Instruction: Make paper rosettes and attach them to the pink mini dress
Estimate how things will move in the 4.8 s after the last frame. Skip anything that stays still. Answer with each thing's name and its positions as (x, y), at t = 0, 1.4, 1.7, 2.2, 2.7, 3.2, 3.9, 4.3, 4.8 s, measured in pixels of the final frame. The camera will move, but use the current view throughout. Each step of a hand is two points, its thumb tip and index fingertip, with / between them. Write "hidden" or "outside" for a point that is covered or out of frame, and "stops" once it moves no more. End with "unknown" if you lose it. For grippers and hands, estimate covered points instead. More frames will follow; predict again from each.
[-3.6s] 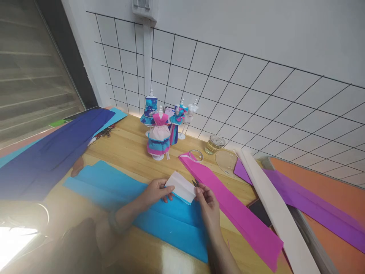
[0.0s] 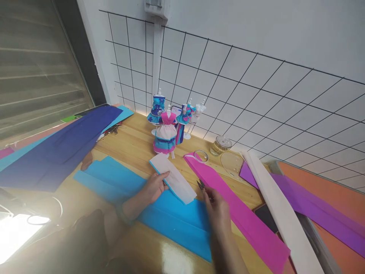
white crepe paper with blue edge: (173, 178) (174, 195) (175, 200) (174, 196) (176, 201) (177, 204) (177, 203) stops
black and yellow thread snips: (202, 187) (207, 190) (202, 193) (195, 198) (191, 203) (189, 205) stops
left hand: (170, 173)/(172, 170) (178, 184)/(181, 183) (181, 201)/(183, 188) (179, 193)/(180, 186) (181, 202)/(184, 192) (182, 208)/(185, 198) (182, 207)/(185, 198) stops

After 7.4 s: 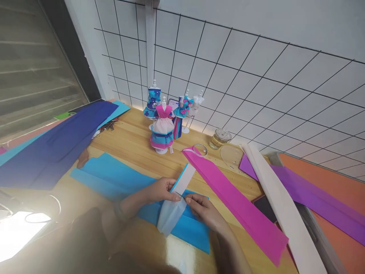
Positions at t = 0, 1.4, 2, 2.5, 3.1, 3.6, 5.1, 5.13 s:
white crepe paper with blue edge: (175, 199) (174, 203) (175, 204) (171, 204) (172, 201) (173, 198) (187, 191) (187, 191)
black and yellow thread snips: (182, 197) (178, 197) (178, 196) (182, 197) (200, 184) (198, 181) (205, 182) (205, 182)
left hand: (181, 200)/(184, 193) (181, 205)/(185, 198) (180, 206)/(186, 199) (180, 198)/(182, 193) (179, 192)/(181, 189) (178, 180)/(177, 184) (183, 190)/(189, 185) (183, 190)/(188, 186)
right hand: (187, 198)/(186, 207) (181, 198)/(181, 206) (181, 198)/(182, 207) (185, 200)/(184, 210) (202, 189)/(200, 183) (192, 189)/(192, 180) (193, 189)/(190, 187) (193, 190)/(190, 187)

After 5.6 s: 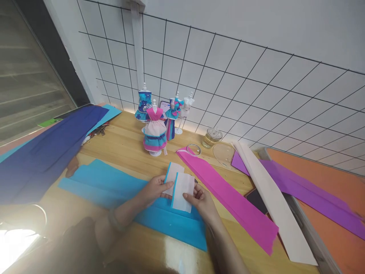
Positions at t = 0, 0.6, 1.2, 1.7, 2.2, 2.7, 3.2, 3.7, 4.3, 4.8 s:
white crepe paper with blue edge: (180, 187) (177, 201) (181, 202) (182, 201) (181, 204) (184, 195) (183, 192) (183, 192) (182, 192) (178, 195)
left hand: (175, 183)/(178, 180) (176, 191)/(178, 191) (179, 201)/(179, 206) (178, 205)/(176, 207) (178, 211)/(176, 210) (179, 200)/(179, 199) (177, 190)/(179, 193) (177, 191)/(180, 193) (176, 191)/(176, 196) (176, 197)/(179, 192)
right hand: (185, 193)/(185, 184) (184, 210)/(183, 186) (185, 202)/(192, 175) (190, 192)/(200, 171) (190, 192)/(194, 172) (194, 186)/(201, 171) (194, 185)/(200, 173) (194, 185)/(199, 173) (192, 186)/(197, 173) (186, 190)/(192, 176)

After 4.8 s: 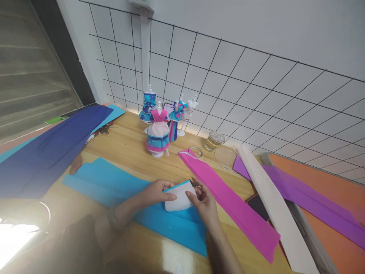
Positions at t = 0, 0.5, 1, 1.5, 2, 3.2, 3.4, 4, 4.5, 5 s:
white crepe paper with blue edge: (179, 196) (180, 196) (179, 198) (180, 198) (179, 198) (179, 194) (180, 194) (176, 188) (173, 181) (179, 189)
black and yellow thread snips: (196, 183) (196, 183) (196, 183) (196, 183) (196, 183) (196, 183) (196, 183) (198, 186) (200, 183) (198, 195)
left hand: (177, 198)/(180, 194) (177, 191)/(179, 191) (178, 197)/(179, 194) (179, 202)/(181, 195) (179, 194)/(179, 195) (178, 192)/(175, 196) (178, 191)/(173, 195) (174, 185)/(173, 186) (171, 178)/(173, 179) (177, 186)/(178, 186)
right hand: (188, 192)/(193, 178) (191, 191)/(194, 178) (188, 192)/(193, 178) (190, 191)/(195, 177) (189, 191)/(194, 178) (187, 190)/(193, 179) (187, 189)/(193, 178) (200, 190)/(200, 182) (202, 186)/(198, 180) (186, 190)/(190, 199)

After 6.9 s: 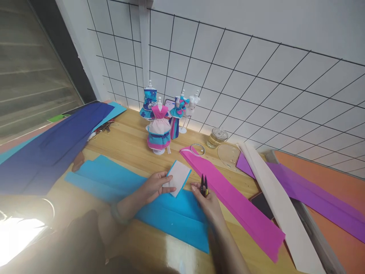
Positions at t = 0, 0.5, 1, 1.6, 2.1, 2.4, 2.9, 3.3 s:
white crepe paper with blue edge: (177, 178) (183, 187) (183, 191) (181, 196) stops
left hand: (173, 177)/(177, 176) (178, 185)/(180, 188) (178, 186)/(176, 187) (175, 184)/(177, 185) (175, 187)/(177, 189) (175, 186)/(177, 189) (175, 187)/(177, 189) (176, 185)/(180, 179)
right hand: (192, 187)/(192, 183) (188, 188)/(194, 194) (190, 189)/(196, 194) (193, 192)/(191, 194) (193, 193)/(192, 196) (193, 196)/(190, 197) (192, 197)/(189, 196) (192, 196)/(190, 193)

